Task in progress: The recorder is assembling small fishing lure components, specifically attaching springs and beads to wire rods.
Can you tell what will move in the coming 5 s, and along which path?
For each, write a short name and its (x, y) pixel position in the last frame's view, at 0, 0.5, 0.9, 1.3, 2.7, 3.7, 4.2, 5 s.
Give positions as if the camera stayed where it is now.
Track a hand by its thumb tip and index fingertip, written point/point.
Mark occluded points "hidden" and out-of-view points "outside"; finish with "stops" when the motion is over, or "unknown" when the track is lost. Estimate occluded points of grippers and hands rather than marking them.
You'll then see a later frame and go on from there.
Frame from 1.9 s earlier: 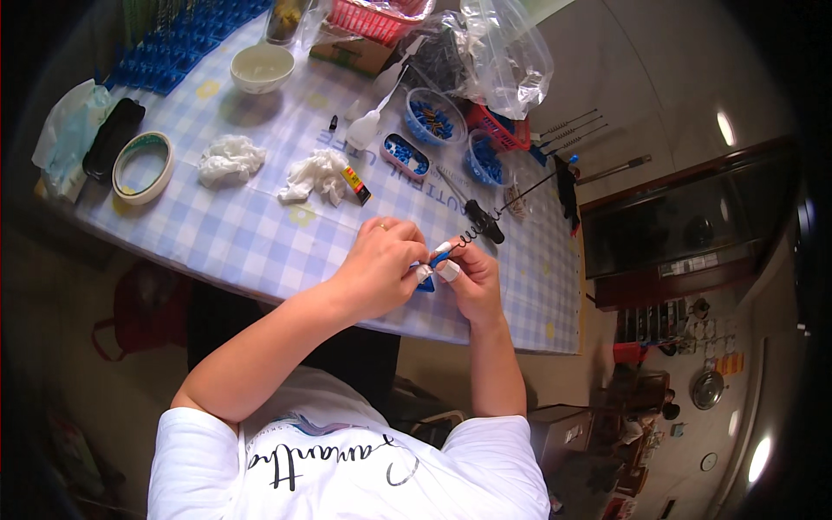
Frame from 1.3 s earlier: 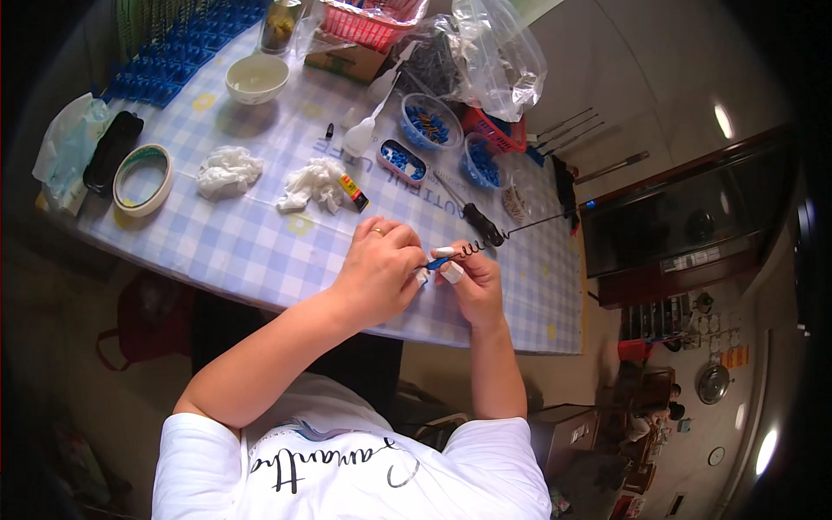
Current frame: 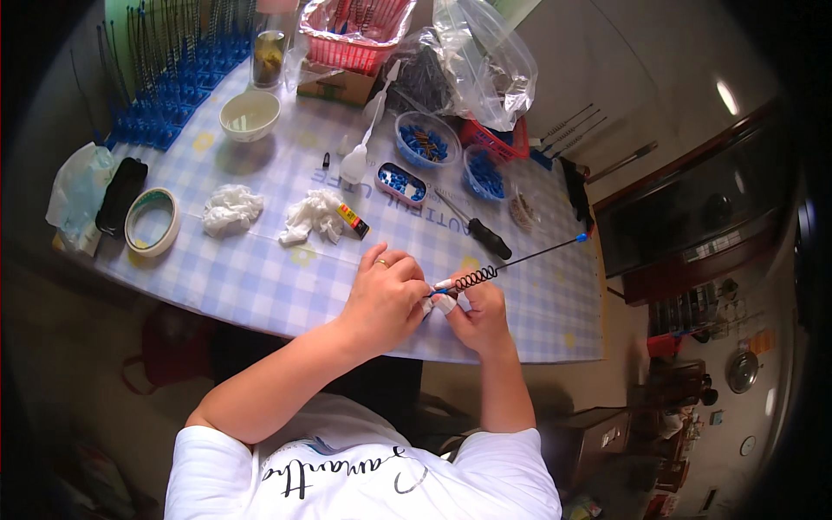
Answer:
coiled wire rod with blue tip and blue base: (489, 272) (475, 269) (479, 247) (484, 255) (470, 248) (459, 262) (462, 259) (471, 255)
left hand: (419, 302)/(423, 294) (415, 302)/(420, 293) (421, 305)/(421, 296) (420, 301)/(424, 287) (413, 293)/(419, 282) (405, 294)/(416, 284) (406, 294)/(417, 282) (446, 276)/(467, 255)
right hand: (438, 299)/(444, 290) (441, 295)/(448, 285) (442, 289)/(444, 284) (449, 281)/(447, 279) (438, 282)/(445, 281) (439, 292)/(445, 285) stops

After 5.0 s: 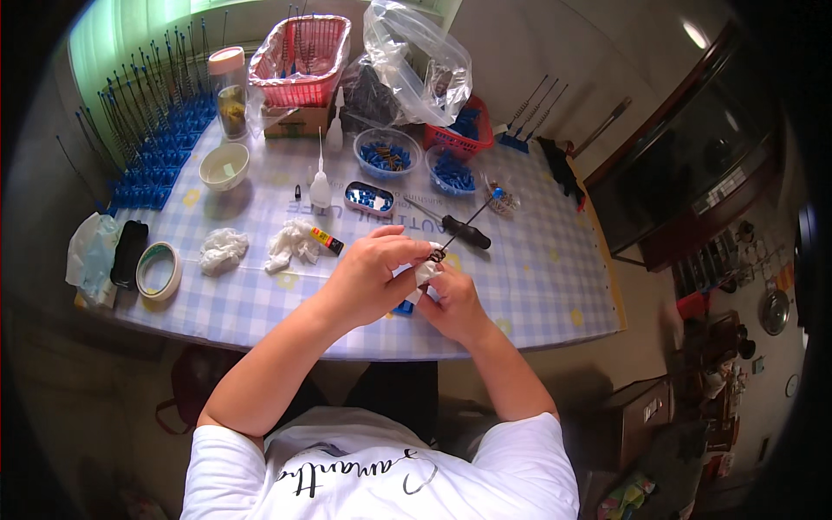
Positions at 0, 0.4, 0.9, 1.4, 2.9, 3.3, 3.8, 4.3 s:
coiled wire rod with blue tip and blue base: (441, 251) (435, 259) (443, 259) (439, 251) (453, 260) (458, 259) (589, 192) (576, 144)
left hand: (416, 275)/(432, 251) (416, 274)/(419, 232) (392, 299)/(399, 273) (408, 308)/(411, 292) (408, 302)/(406, 280) (406, 303)/(403, 278) (397, 318)/(406, 293) (401, 335)/(406, 322)
right hand: (419, 293)/(415, 277) (414, 297)/(406, 276) (423, 295)/(421, 283) (427, 302)/(424, 285) (426, 301)/(427, 281) (422, 298)/(425, 281) (537, 221)/(539, 212) (547, 166)/(550, 162)

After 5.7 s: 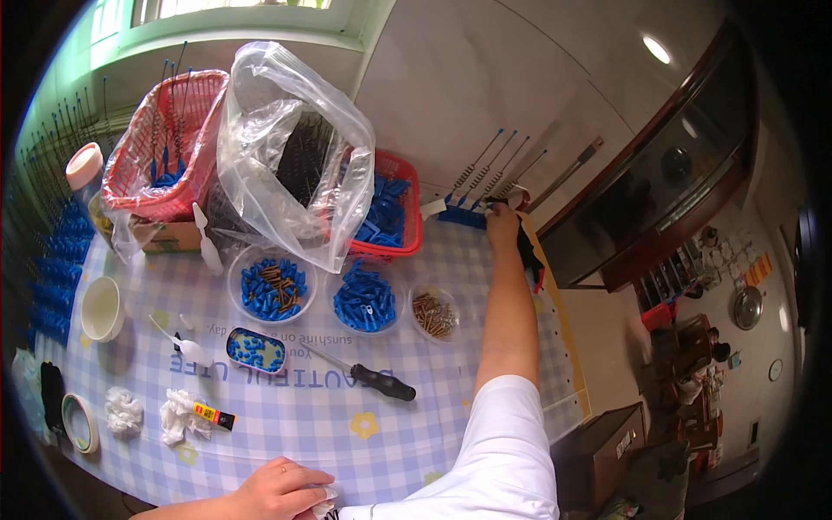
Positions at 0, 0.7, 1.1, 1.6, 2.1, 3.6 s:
coiled wire rod with blue tip and blue base: (506, 186) (511, 208) stops
left hand: (323, 506)/(329, 499) (327, 503)/(328, 497) (326, 496)/(334, 490) (334, 499)/(346, 492) (309, 478)/(319, 462) (299, 468)/(318, 462)
right hand: (490, 211)/(494, 204) (502, 225)/(506, 222) (473, 325)/(484, 327) (338, 410)/(343, 403) (392, 294)/(396, 288) (382, 209)/(388, 199)

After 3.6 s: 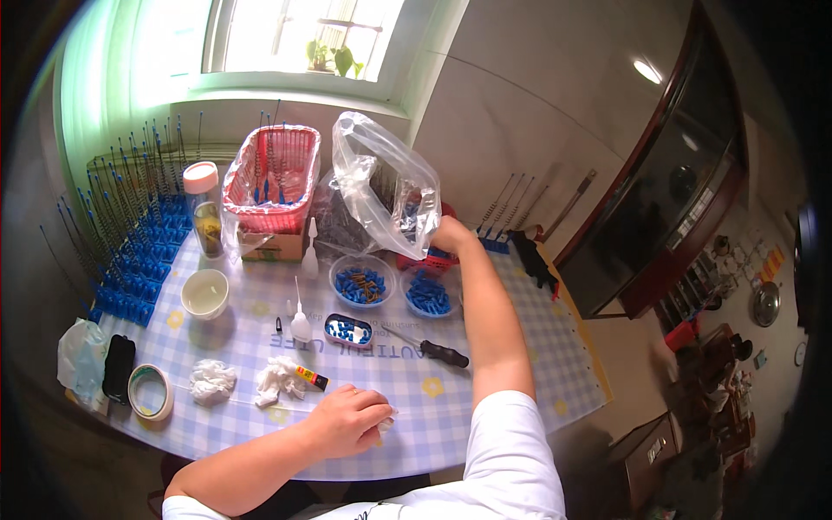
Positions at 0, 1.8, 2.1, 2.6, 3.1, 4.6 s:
clear plastic bag of black springs: (386, 182) (386, 182) (386, 182) (386, 182) (386, 182) (364, 169)
left hand: (383, 429)/(403, 418) (376, 418)/(382, 403) (376, 415)/(384, 400) (378, 418)/(388, 403) (388, 421)/(397, 405) (376, 414)/(387, 398)
right hand: (441, 242)/(445, 234) (460, 278)/(456, 269) (456, 232)/(455, 224) (440, 238)/(435, 229) (447, 233)/(443, 228) (372, 175)/(370, 173)

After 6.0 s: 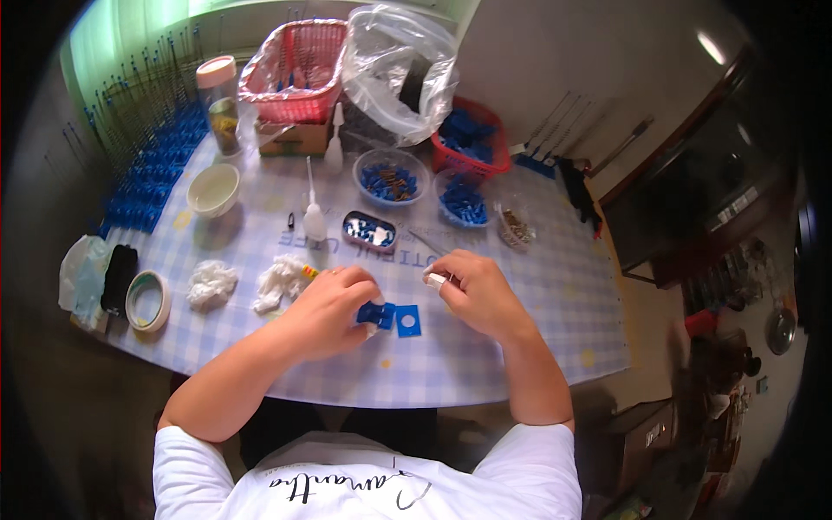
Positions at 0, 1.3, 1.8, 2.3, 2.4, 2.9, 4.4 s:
small blue plastic sleeve: hidden hidden (425, 272) (401, 301) (399, 305) (397, 301) (387, 310)
left hand: (364, 329)/(377, 303) (376, 337)/(382, 307) (374, 342)/(364, 311) (372, 338)/(373, 306) stops
right hand: (440, 283)/(433, 275) (480, 207)/(488, 200) (430, 284)/(414, 259) (412, 311)/(400, 293) (409, 313)/(397, 298) (401, 314)/(394, 293) (398, 317)/(394, 307)

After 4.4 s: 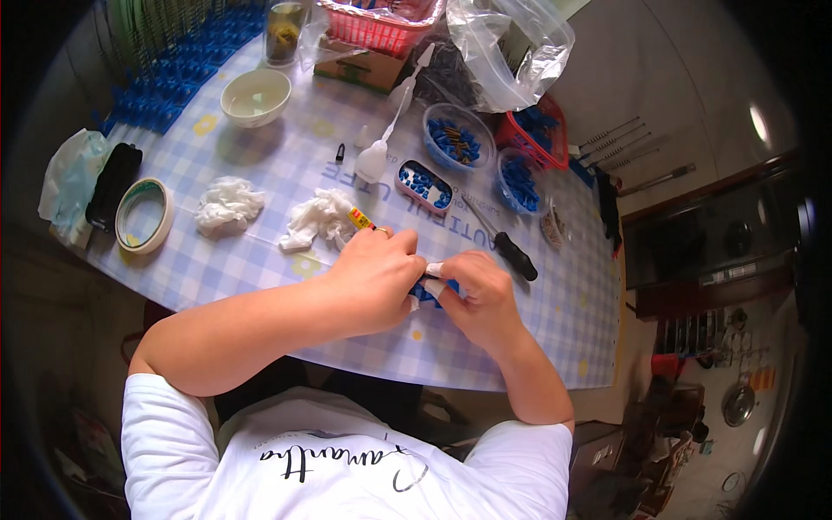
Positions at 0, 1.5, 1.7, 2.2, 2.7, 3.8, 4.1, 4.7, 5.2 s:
small brass pin: hidden hidden hidden hidden hidden hidden hidden (472, 141) (476, 250)
right hand: (436, 286)/(439, 276) (437, 284)/(434, 275) (439, 284)/(435, 274) (440, 284)/(437, 273) (438, 288)/(433, 269) (473, 153)/(468, 145) (463, 158)/(457, 144) (473, 149)/(474, 140) (485, 255)/(475, 238)

